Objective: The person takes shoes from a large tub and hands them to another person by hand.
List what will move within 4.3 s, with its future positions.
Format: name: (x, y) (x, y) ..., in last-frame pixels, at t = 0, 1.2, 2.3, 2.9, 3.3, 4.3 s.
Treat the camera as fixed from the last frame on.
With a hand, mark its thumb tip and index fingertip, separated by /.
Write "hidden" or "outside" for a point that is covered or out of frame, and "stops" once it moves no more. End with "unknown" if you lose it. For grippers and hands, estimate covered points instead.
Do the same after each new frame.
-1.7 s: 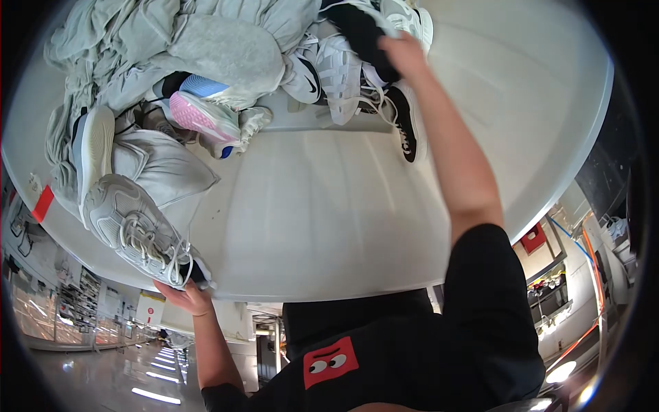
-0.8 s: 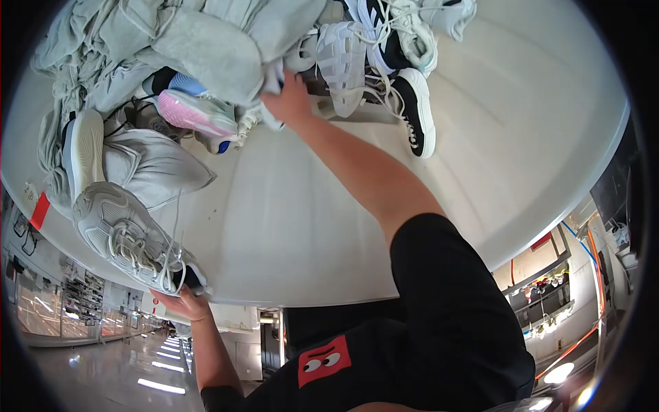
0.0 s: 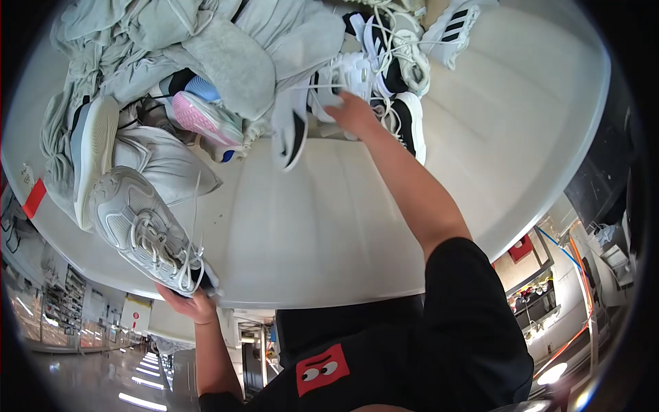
gray mesh sneaker: (146, 229) (142, 223) hidden (424, 349) (430, 348) (370, 244)
white sneaker with black stripes: (453, 29) (422, 48) (443, 340) (508, 354) (516, 374) hidden
left hand: (190, 285)/(156, 271) (190, 283)/(154, 272) (376, 319)/(358, 295) (469, 322)/(463, 307) (476, 326)/(472, 310) (376, 379)/(362, 370)
right hand: (328, 110)/(337, 100) (415, 66)/(433, 57) (454, 336)/(448, 327) (508, 360)/(507, 357) (513, 349)/(515, 346) (391, 384)/(407, 372)

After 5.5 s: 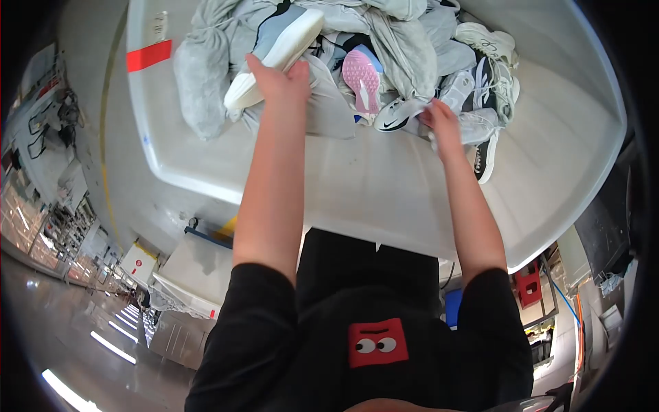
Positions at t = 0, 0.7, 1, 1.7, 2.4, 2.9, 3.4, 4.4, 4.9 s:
light blue sneaker with black laces: (275, 54) (172, 131) (162, 134) hidden hidden hidden hidden hidden hidden
light blue sneaker with black laces: hidden (341, 100) (295, 144) (418, 320) hidden hidden hidden hidden hidden
mint sneaker with pink sole: (362, 80) (362, 80) (362, 80) (362, 80) (362, 80) (362, 80) (410, 111) (417, 107) (417, 107)
cream and lavender sneaker: hidden hidden hidden hidden hidden hidden hidden (312, 89) (369, 106)
gray cloth shoe bag: (324, 103) (324, 103) (324, 103) (324, 103) (324, 103) (324, 103) (324, 103) (278, 70) (274, 65)
left hand: (255, 56)/(281, 64) (182, 140)/(206, 115) (200, 118)/(235, 101) (312, 220)/(392, 175) (323, 260)/(326, 242) (322, 208)/(310, 195) (365, 119)/(363, 102) (288, 125)/(290, 109) (285, 120)/(289, 108)
right hand: (435, 106)/(434, 104) (361, 111)/(353, 110) (317, 247)/(327, 225) (398, 364)/(440, 353) unknown

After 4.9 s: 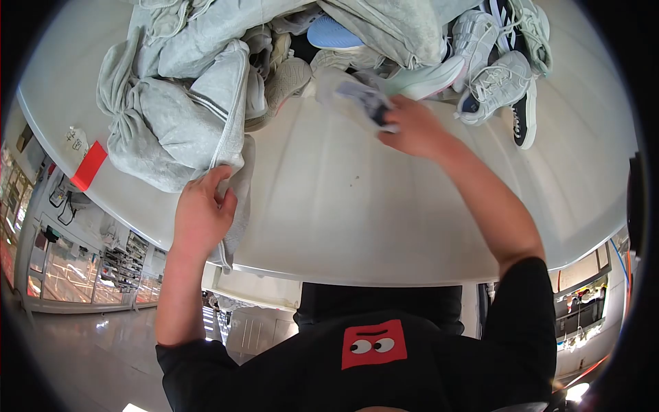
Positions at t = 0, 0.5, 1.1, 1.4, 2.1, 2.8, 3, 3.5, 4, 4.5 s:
cream and lavender sneaker: (355, 98) (455, 104) (452, 119) stops
gray cloth shoe bag: (196, 118) (198, 115) (202, 119) (204, 114) (208, 116) (212, 107) (221, 104) stops
gray mesh sneaker: hidden hidden hidden hidden (302, 65) (522, 113) (498, 100) (481, 59) stops
chunky cream sneaker: hidden hidden hidden hidden (346, 70) (491, 155) (473, 138) (471, 106) (491, 105) (415, 120)
left hand: (228, 194)/(228, 174) (230, 190)/(234, 170) (231, 203)/(238, 179) (231, 194)/(238, 170) (215, 183)/(216, 169) (240, 168)/(235, 153) (285, 164)/(277, 146) (420, 144)/(411, 117) (468, 129)/(475, 104) (406, 179)/(397, 145)
right hand: (384, 136)/(390, 123) (386, 113)/(379, 90) (262, 54)/(292, 45) (266, 62)/(292, 47) (311, 82)/(346, 72) (561, 155)/(543, 141) (536, 127)/(523, 125) (483, 142)/(487, 135) (503, 149)/(500, 142) (505, 153)/(504, 140)

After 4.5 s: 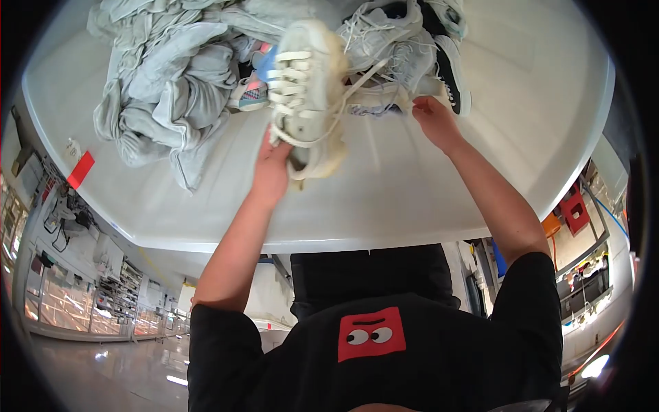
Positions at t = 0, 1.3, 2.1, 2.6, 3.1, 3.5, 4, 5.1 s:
chunky cream sneaker: (307, 98) (144, 197) (150, 198) (148, 214) (149, 212) (155, 165) stops
white paneled basketball shoe: hidden hidden hidden (255, 38) (244, 55) (245, 87) (353, 121) (314, 53)
sneaker with blue sole: (268, 64) (268, 64) (261, 66) (288, 73) stops
left hand: (288, 139)/(282, 117) (154, 231)/(140, 224) (155, 232)/(145, 225) (179, 226)/(153, 224) (177, 223)/(156, 218) (160, 196)/(140, 189) (286, 119)/(304, 90) (311, 115)/(294, 91)
right hand: (415, 110)/(415, 101) (283, 91)/(292, 83) (227, 77)/(229, 74) (246, 43)/(259, 48) (243, 43)/(246, 48) (254, 85)/(256, 98) (376, 76)/(379, 87) (336, 87)/(335, 64)

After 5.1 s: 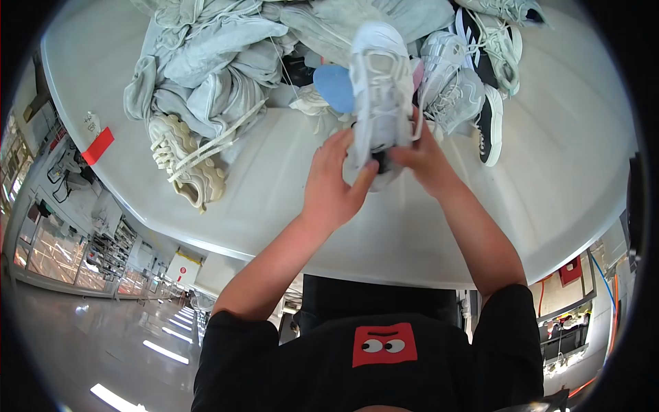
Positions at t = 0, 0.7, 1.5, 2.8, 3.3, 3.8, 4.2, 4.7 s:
white paneled basketball shoe: (381, 98) (389, 120) (284, 108) hidden hidden hidden hidden hidden
gray cloth shoe bag: (324, 29) (324, 29) (324, 29) (324, 29) (324, 29) (324, 29) (324, 29) (350, 45)
left hand: (366, 164)/(355, 136) (379, 185)/(366, 146) (273, 183)/(287, 160) unknown
right hand: (395, 142)/(396, 110) (409, 173)/(417, 127) (447, 64)/(467, 60) unknown

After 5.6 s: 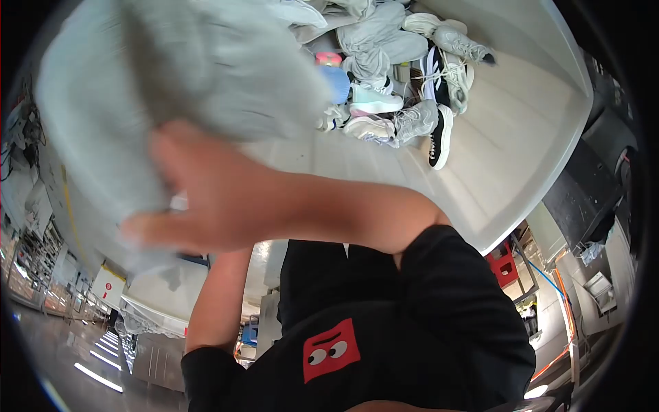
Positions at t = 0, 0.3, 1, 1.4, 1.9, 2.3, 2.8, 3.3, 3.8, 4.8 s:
cream and lavender sneaker: (371, 129) (371, 129) hidden hidden (324, 106) (349, 135) stops
gray cloth shoe bag: (170, 93) (167, 67) stops
black sneaker: (291, 67) (291, 67) (302, 69) (299, 65) (302, 68) (425, 64) hidden hidden hidden hidden
left hand: (254, 184)/(252, 192) (251, 183)/(249, 194) (254, 183)/(251, 188) (250, 185)/(251, 187) (249, 184)/(248, 189) (251, 185)/(247, 199) (175, 227)/(192, 230) unknown
right hand: (163, 218)/(160, 151) (269, 77)/(272, 69) (287, 68)/(294, 68) (296, 76)/(294, 70) (314, 80)/(319, 78) (457, 78)/(447, 71) unknown

